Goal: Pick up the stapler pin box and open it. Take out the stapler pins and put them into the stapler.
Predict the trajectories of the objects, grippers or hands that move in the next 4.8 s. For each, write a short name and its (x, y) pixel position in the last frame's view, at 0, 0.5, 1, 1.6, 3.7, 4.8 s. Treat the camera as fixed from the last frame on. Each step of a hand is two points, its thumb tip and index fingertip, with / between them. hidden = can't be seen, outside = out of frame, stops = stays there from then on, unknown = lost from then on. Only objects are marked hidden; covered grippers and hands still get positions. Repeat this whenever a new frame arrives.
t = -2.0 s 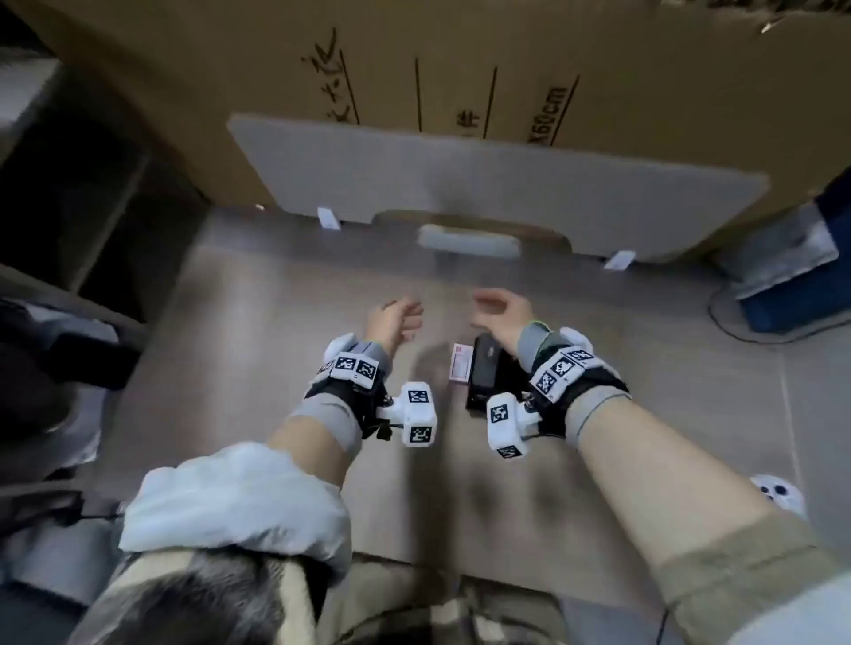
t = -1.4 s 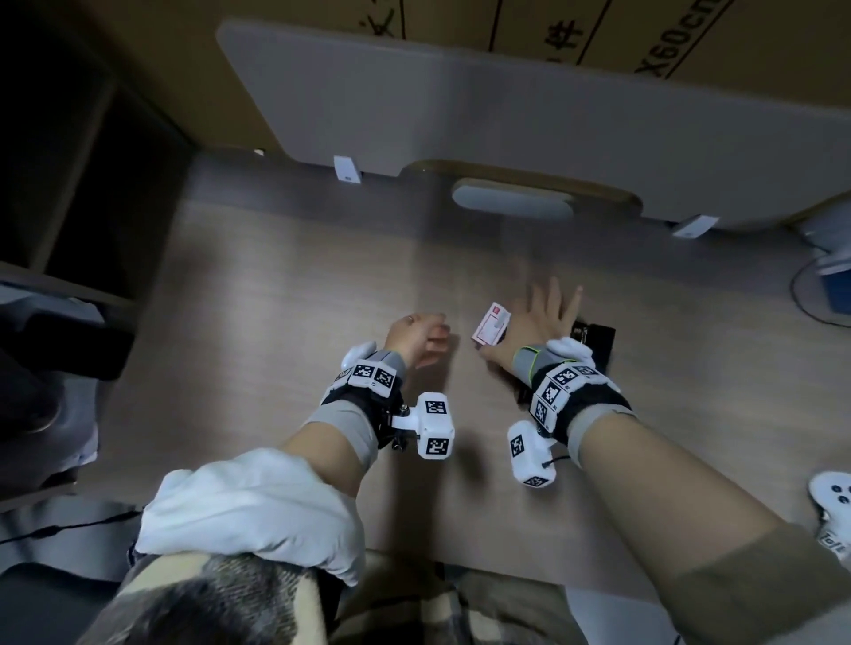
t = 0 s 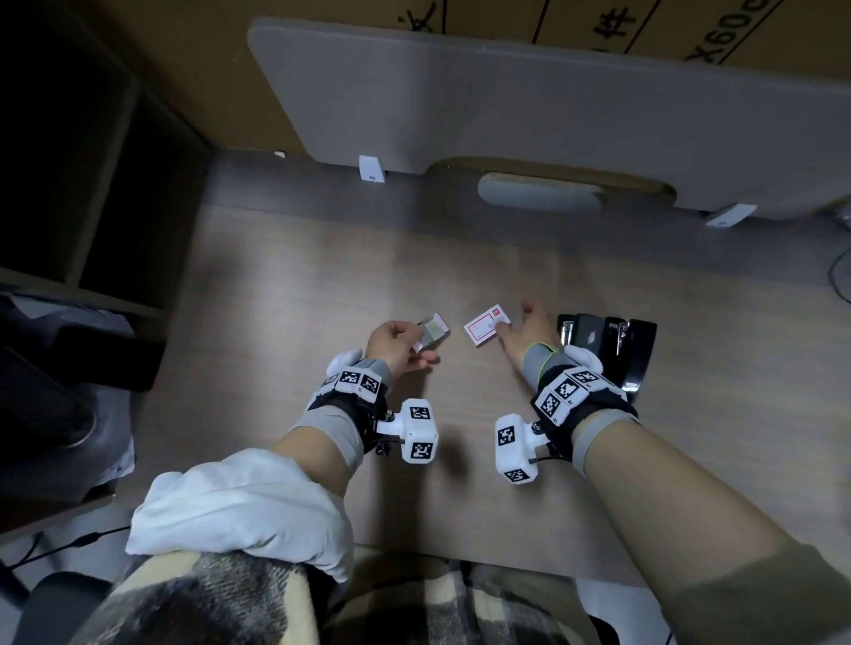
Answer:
dark grey stapler: (581, 336) (573, 345) (565, 354) (521, 389) (444, 399) (444, 399)
left hand: (418, 331)/(418, 334) (424, 306)/(423, 308) (491, 325)/(490, 327) (465, 367)/(477, 386) (397, 336)/(398, 329) (382, 374)/(388, 380)
right hand: (500, 323)/(523, 305) (550, 323)/(572, 298) (565, 355)/(575, 328) (549, 407)/(544, 364) (430, 324)/(441, 322) (430, 389)/(417, 371)

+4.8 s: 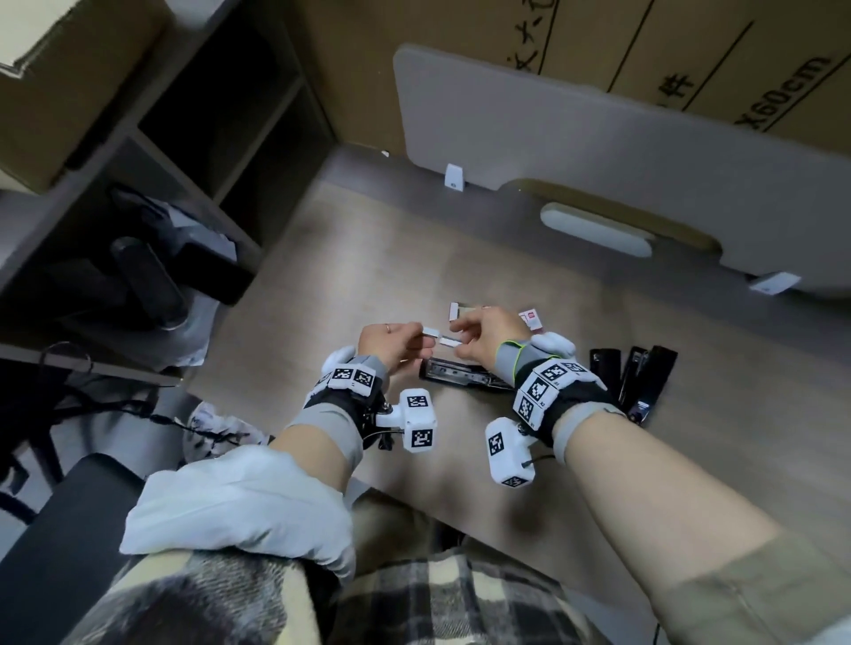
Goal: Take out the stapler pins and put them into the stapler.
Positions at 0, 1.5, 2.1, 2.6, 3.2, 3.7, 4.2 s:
silver staple strip: (440, 336) (434, 347) hidden hidden hidden (451, 356) (463, 356)
left hand: (422, 326)/(425, 333) (423, 339)/(421, 346) (404, 346)/(409, 351) (410, 355)/(416, 358) (439, 333)/(429, 337) (448, 336)/(435, 346) (453, 334)/(447, 349)
right hand: (458, 350)/(451, 334) (428, 349)/(435, 338) (453, 370)/(457, 372) (453, 372)/(457, 373) (435, 345)/(445, 339) (444, 354)/(457, 348) (455, 356)/(469, 350)

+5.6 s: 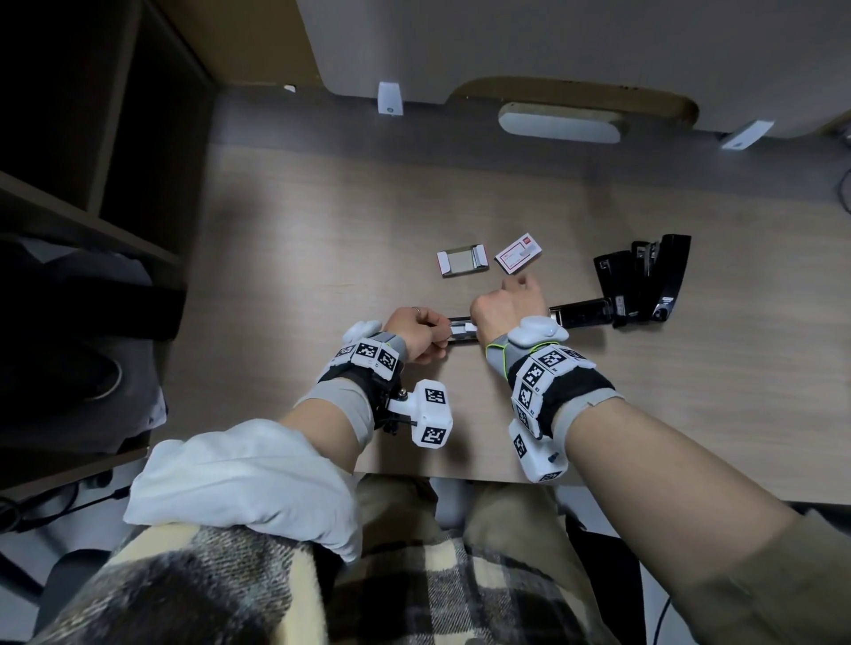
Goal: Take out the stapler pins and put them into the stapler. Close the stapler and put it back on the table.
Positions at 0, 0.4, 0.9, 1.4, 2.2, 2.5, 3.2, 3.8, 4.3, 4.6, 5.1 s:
dark grey stapler: (499, 324) (497, 324) (495, 325) (492, 327) (502, 326) (477, 323) (460, 327) (516, 325) (586, 277) (584, 253) (584, 253)
small black stapler: (616, 282) (616, 282) (616, 282) (616, 282) (616, 282) (616, 282) (616, 282) (616, 282) (616, 282) (622, 271) (634, 251)
left hand: (449, 331)/(449, 327) (448, 328)/(447, 327) (444, 328)/(444, 328) (435, 316)/(441, 323) (446, 282)/(453, 330) (442, 282)/(451, 327) (451, 318)/(429, 327) (461, 286)/(460, 316) (521, 282)/(514, 299) (531, 282)/(526, 296) (539, 286)/(537, 293)
right hand: (500, 318)/(491, 321) (500, 318)/(491, 321) (507, 319)/(495, 313) (487, 320)/(486, 290) (559, 335)/(556, 310) (496, 336)/(497, 309) (477, 339)/(470, 318) (525, 347)/(540, 327) (589, 276)/(615, 281) (625, 261)/(630, 247) (647, 252)/(664, 227)

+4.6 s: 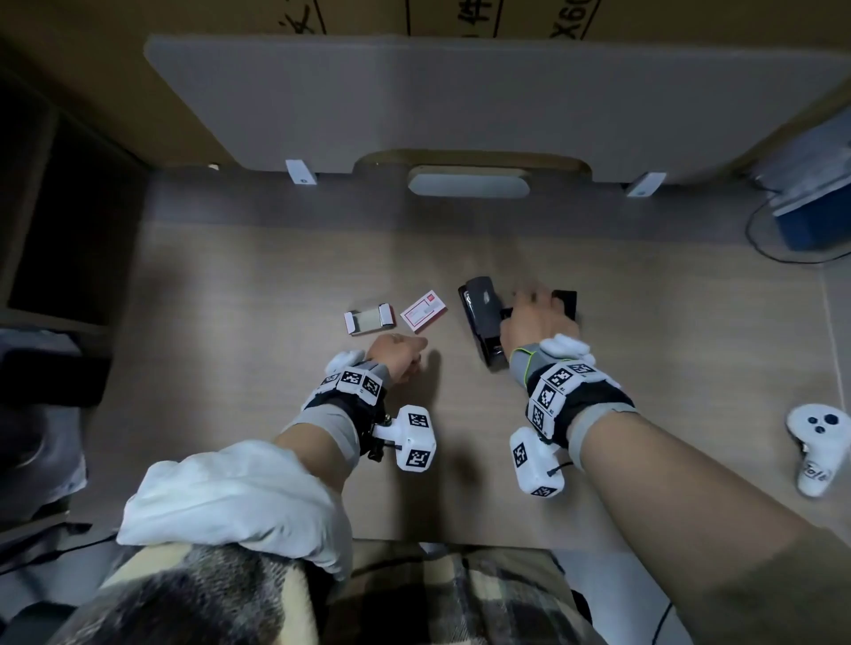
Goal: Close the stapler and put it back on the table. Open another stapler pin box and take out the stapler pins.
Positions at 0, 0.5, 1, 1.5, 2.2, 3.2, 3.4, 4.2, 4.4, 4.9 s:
small black stapler: (515, 326) (519, 309) (386, 354) (386, 378) stops
short silver staple strip: hidden hidden hidden hidden hidden hidden hidden hidden (357, 312) (327, 353)
left hand: (426, 341)/(424, 353) (430, 346)/(433, 351) (357, 333)/(365, 343) (322, 381)/(325, 383) (336, 340)/(325, 320) (354, 325)/(341, 316) (352, 324)/(340, 316) (338, 287)/(335, 293) (358, 307)/(354, 305) (328, 353)/(328, 353)
right hand: (514, 317)/(524, 302) (524, 311)/(540, 287) (399, 362)/(394, 327) (445, 387)/(432, 365) (394, 313)/(392, 306) (393, 301)/(379, 295) (393, 311)/(386, 308) (381, 309)/(378, 287) (359, 329)/(364, 304) (336, 357)/(336, 343)

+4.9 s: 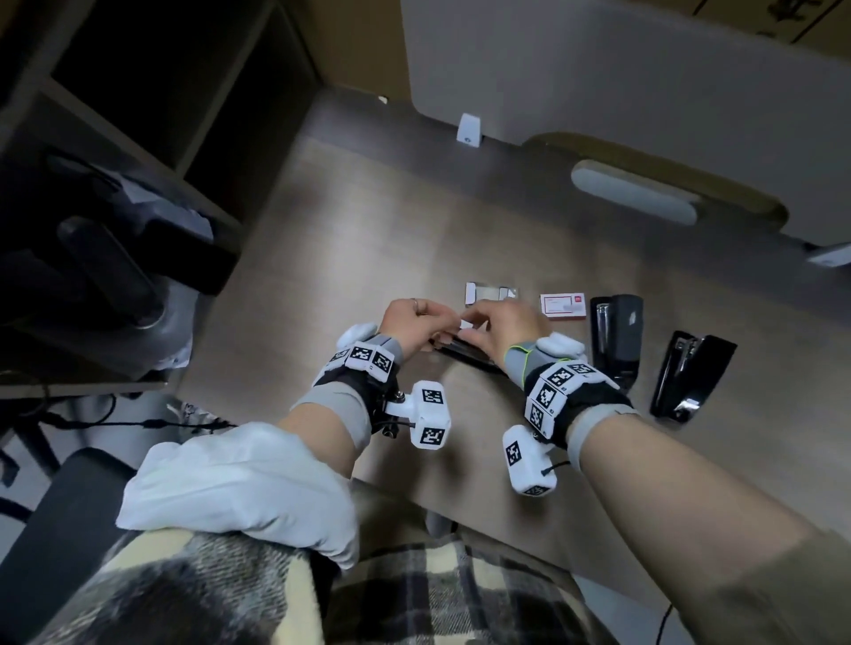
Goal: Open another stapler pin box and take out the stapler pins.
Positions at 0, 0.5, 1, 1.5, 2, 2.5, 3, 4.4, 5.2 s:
small black stapler: (479, 358) (485, 358) (483, 356) (482, 356) (498, 361) stops
short silver staple strip: (465, 323) (453, 349) (441, 343) (441, 343) hidden hidden hidden hidden hidden
left hand: (456, 322)/(455, 321) (431, 336)/(432, 341) (429, 333)/(429, 338) (430, 333)/(431, 337) (461, 293)/(464, 280) (476, 291)/(468, 286) (458, 292)/(465, 286) (492, 282)/(490, 273) (491, 289)/(485, 277)
right hand: (462, 328)/(463, 314) (460, 355)/(464, 346) (450, 356)/(460, 327) (468, 344)/(463, 332) (508, 301)/(511, 311) (506, 298)/(513, 309) (508, 296)/(517, 308) (504, 288)/(502, 272) (513, 289)/(530, 292)

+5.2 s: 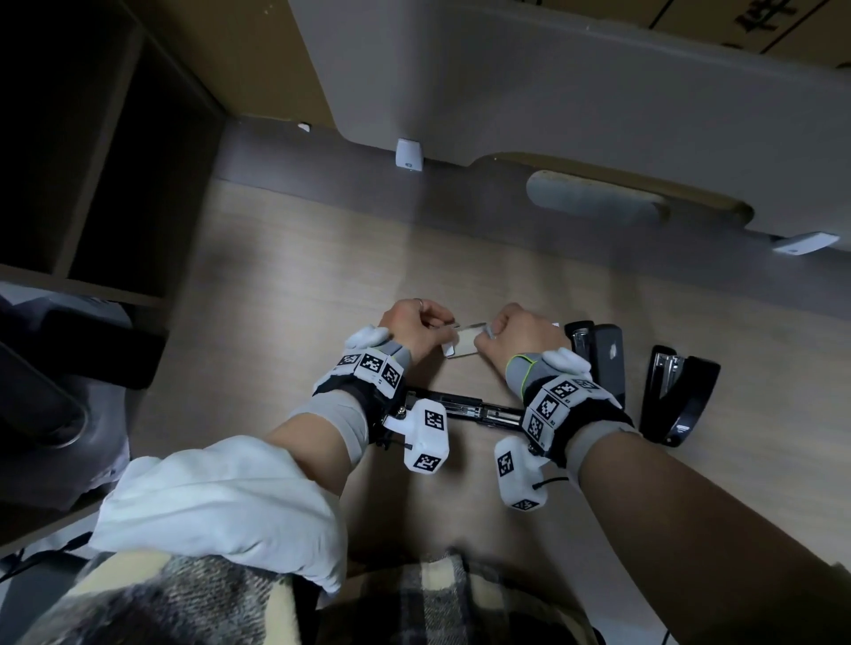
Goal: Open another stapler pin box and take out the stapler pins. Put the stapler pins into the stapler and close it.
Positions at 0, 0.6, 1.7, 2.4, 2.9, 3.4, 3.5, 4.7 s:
small black stapler: (479, 411) (479, 411) (468, 409) (467, 411) (475, 409) (460, 401) (460, 403) (475, 402)
short silver staple strip: hidden (451, 367) (437, 407) (433, 411) (432, 403) (437, 388) (433, 391) (448, 399)
left hand: (460, 336)/(451, 321) (451, 353)/(446, 352) (417, 403)/(410, 405) (422, 410)/(409, 400) (429, 408)/(416, 402) (436, 391)/(442, 369) (431, 393)/(438, 372) (420, 387)/(422, 379)
right hand: (483, 333)/(501, 332) (452, 377)/(469, 365) (442, 411)/(450, 403) (456, 409)/(457, 392) (442, 408)/(444, 390) (456, 400)/(450, 393) (459, 405)/(452, 398) (457, 403)/(457, 391)

